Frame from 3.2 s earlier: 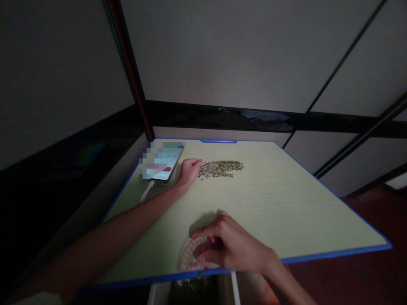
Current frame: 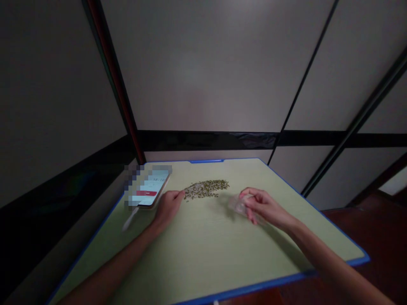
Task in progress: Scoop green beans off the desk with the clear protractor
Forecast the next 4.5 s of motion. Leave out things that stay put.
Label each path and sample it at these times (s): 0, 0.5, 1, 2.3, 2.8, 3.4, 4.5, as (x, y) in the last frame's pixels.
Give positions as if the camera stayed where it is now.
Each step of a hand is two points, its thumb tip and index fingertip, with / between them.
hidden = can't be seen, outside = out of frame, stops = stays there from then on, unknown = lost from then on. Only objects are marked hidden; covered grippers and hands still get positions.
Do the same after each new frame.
clear plastic protractor: (240, 206) (231, 184) (231, 187) (226, 191) (227, 193) (229, 188) (226, 192)
left hand: (184, 191)/(176, 203) (183, 182)/(176, 193) (186, 181)/(180, 192) (186, 181)/(182, 194) stops
right hand: (244, 204)/(241, 204) (233, 183)/(232, 181) (231, 186)/(229, 184) (226, 190)/(223, 187) (227, 192)/(223, 190) (226, 186)/(224, 185) (225, 190)/(222, 188)

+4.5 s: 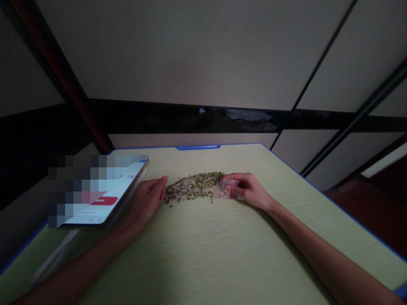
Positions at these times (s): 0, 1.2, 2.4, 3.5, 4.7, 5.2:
clear plastic protractor: (225, 191) (215, 215) (241, 264) outside outside (236, 188)
right hand: (225, 189)/(220, 184) (217, 212)/(211, 208) (241, 263)/(233, 257) outside outside (235, 186)/(232, 180)

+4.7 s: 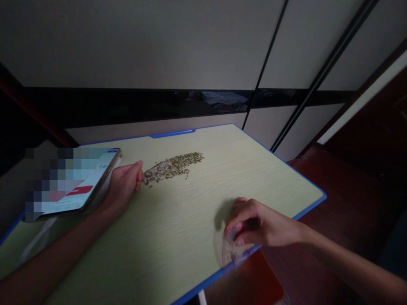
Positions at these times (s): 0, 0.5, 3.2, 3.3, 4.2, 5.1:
clear plastic protractor: (235, 248) (204, 163) (193, 176) (192, 174) (152, 205) (209, 193)
left hand: (143, 165)/(139, 179) (141, 164)/(138, 181) (128, 162)/(122, 180) (128, 163)/(121, 180) unknown
right hand: (232, 249)/(226, 242) (202, 161)/(201, 157) (207, 173)/(191, 179) (202, 171)/(186, 177) (164, 204)/(150, 213) (221, 197)/(206, 197)

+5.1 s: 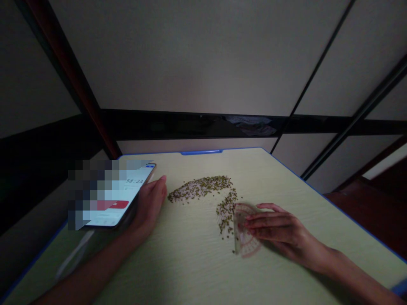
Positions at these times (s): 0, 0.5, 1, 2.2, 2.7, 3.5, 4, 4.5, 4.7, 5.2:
clear plastic protractor: (247, 230) (223, 234) (241, 246) (245, 183) (247, 186) (241, 180) (245, 184) (247, 186) (244, 185) (247, 189)
right hand: (261, 239)/(244, 236) (236, 243)/(222, 246) (257, 260)/(239, 260) (246, 177)/(241, 177) (248, 181)/(242, 181) (243, 176)/(238, 175) (245, 178)/(240, 178) (247, 181)/(241, 181) (246, 181)/(240, 181) (247, 185)/(242, 185)

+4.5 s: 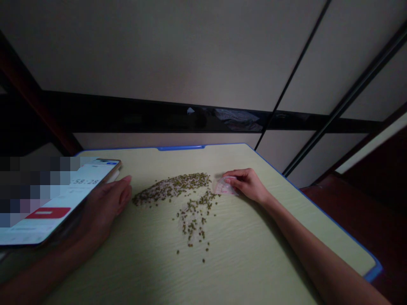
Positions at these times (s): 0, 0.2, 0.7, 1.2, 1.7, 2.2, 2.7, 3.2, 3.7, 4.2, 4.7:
clear plastic protractor: (225, 186) (223, 184) (225, 189) (229, 194) (229, 198) (228, 197) (228, 190) (226, 193) (227, 191) (226, 196) (226, 192)
right hand: (225, 180)/(220, 179) (224, 180)/(219, 180) (225, 184)/(221, 185) (226, 188)/(223, 191) (226, 192)/(222, 192) (224, 192)/(220, 192) (226, 185)/(223, 186) (224, 187)/(220, 189) (225, 187)/(221, 188) (223, 190)/(221, 192) (223, 188)/(220, 189)

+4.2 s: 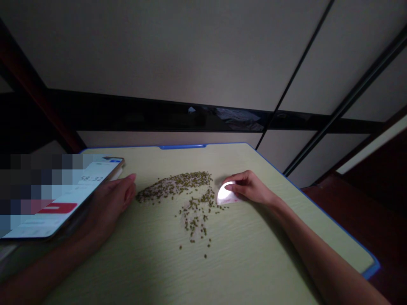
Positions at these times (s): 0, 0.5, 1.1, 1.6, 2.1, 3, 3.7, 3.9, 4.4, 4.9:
clear plastic protractor: (228, 194) (227, 191) (229, 192) (224, 186) (225, 189) (223, 194) (226, 196) (226, 195) (219, 194) (222, 198)
right hand: (225, 188)/(222, 190) (225, 186)/(221, 187) (225, 187)/(221, 189) (225, 181)/(221, 181) (225, 184)/(220, 185) (223, 190)/(218, 190) (223, 191)/(219, 192) (223, 190)/(219, 190) (218, 189)/(213, 189) (220, 193)/(215, 194)

